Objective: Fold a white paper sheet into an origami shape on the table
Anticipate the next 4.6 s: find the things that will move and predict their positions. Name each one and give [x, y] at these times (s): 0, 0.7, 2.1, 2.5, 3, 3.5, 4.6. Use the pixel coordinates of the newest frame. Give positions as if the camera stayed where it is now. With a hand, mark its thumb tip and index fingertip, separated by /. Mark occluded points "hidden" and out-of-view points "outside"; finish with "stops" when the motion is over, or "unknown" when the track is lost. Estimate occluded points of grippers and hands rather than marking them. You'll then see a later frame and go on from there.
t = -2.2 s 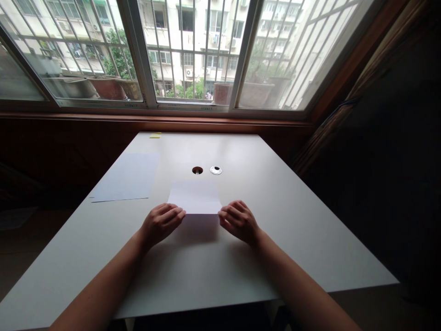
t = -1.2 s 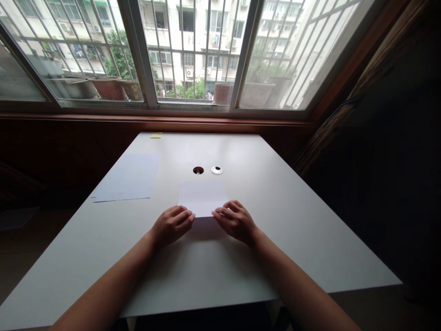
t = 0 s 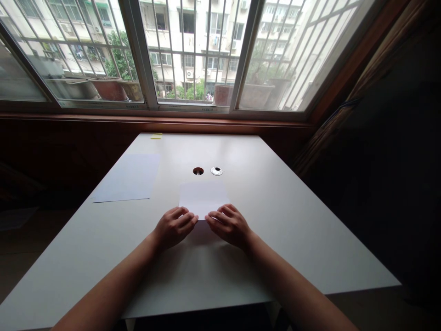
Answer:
white creased paper sheet: [203, 200] [199, 197] [211, 185] [210, 191] [204, 210] [214, 224] [204, 218]
left hand: [193, 222]/[199, 220] [183, 216]/[190, 213] [175, 205]/[175, 192] [174, 200]/[167, 185] [181, 204]/[166, 184] [187, 212]/[177, 188] [167, 225]/[175, 224]
right hand: [212, 223]/[207, 220] [236, 210]/[231, 209] [241, 203]/[238, 203] [241, 199]/[238, 200] [238, 196]/[232, 202] [231, 206]/[220, 213] [246, 215]/[243, 218]

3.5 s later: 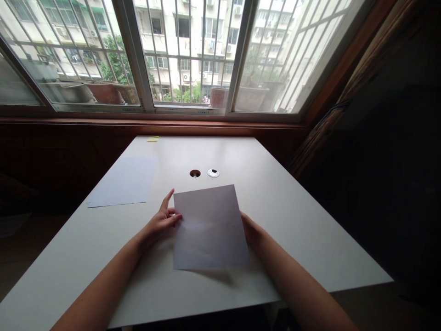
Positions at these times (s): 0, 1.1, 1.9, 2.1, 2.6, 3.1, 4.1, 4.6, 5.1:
white creased paper sheet: [209, 226] [198, 220] [202, 231] [202, 236] [203, 233] stops
left hand: [181, 214]/[172, 191] [161, 228]/[169, 227] [192, 220]/[200, 208] [207, 210]/[209, 199] [207, 210]/[213, 200] [206, 209]/[212, 199] [207, 209]/[212, 198] [207, 209]/[212, 199] [207, 209]/[213, 203]
right hand: [225, 207]/[214, 214] [240, 216]/[237, 220] [223, 209]/[220, 195] [221, 209]/[218, 198] [223, 195]/[220, 191] [225, 196]/[221, 196] [226, 197]/[222, 195] [227, 198]/[223, 195] [227, 197]/[225, 192]

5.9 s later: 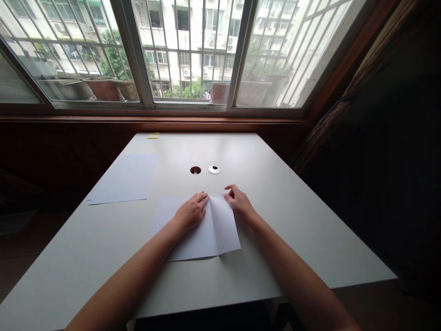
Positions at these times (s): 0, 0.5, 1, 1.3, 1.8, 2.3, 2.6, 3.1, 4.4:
white creased paper sheet: [196, 227] [196, 227] [196, 227] [196, 226] [196, 226] [195, 225] [196, 223] [192, 221] [192, 217]

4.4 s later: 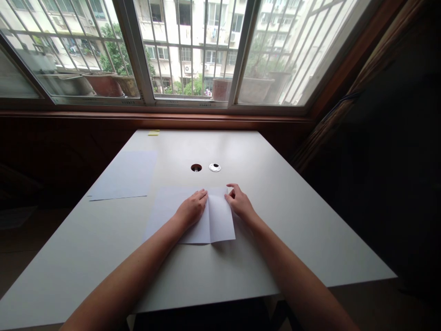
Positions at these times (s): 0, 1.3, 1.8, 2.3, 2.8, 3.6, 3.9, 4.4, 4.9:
right hand: [228, 195]/[226, 187] [226, 193]/[229, 189] [225, 196]/[227, 205] [225, 196]/[228, 205] [225, 195]/[226, 203] [226, 193]/[226, 199] [227, 194]/[227, 200] [224, 195]/[225, 202] [226, 197]/[227, 204]

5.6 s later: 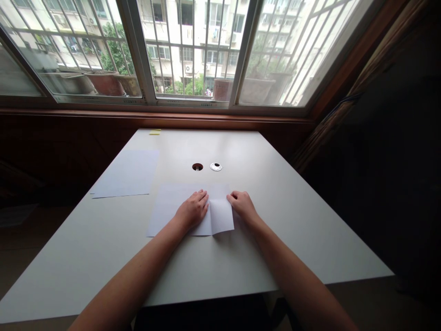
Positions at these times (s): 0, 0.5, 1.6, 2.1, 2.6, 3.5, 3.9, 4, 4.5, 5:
white creased paper sheet: [194, 209] [195, 204] [193, 204] [194, 202] [201, 199] [197, 199] [198, 194] [198, 189] [211, 187] [215, 185]
left hand: [208, 205]/[210, 196] [208, 203]/[213, 198] [207, 204]/[211, 196] [205, 201]/[209, 197] [221, 235]/[219, 214] [222, 234]/[225, 218] [216, 221]/[218, 216] [213, 216]/[216, 214] [206, 197]/[210, 198] [208, 200]/[212, 194]
right hand: [229, 196]/[229, 202] [229, 195]/[229, 202] [228, 196]/[230, 204] [228, 196]/[231, 205] [237, 187]/[232, 198] [227, 198]/[220, 194] [227, 200]/[221, 192] [227, 201]/[221, 192] [227, 198]/[224, 197] [225, 198]/[223, 198]

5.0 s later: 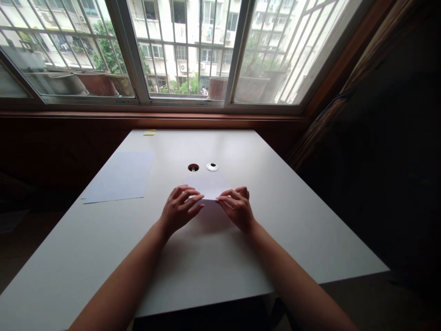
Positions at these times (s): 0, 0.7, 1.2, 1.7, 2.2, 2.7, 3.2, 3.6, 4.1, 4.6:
white creased paper sheet: [208, 188] [207, 188] [207, 188] [209, 188] [217, 185] [207, 187] [210, 186] [216, 185] [209, 190] [207, 198]
left hand: [200, 204]/[204, 198] [202, 205]/[207, 205] [203, 206]/[207, 207] [199, 203]/[203, 205] [184, 193]/[187, 194] [204, 205]/[209, 204] [194, 201]/[198, 201] [185, 196]/[188, 189] [188, 199]/[191, 201] [196, 213]/[199, 216]
right hand: [219, 201]/[216, 201] [213, 206]/[210, 204] [212, 207]/[206, 205] [218, 203]/[214, 201] [228, 198]/[225, 198] [212, 205]/[208, 202] [220, 202]/[215, 200] [227, 198]/[224, 198] [218, 210]/[215, 203] [227, 195]/[221, 186]

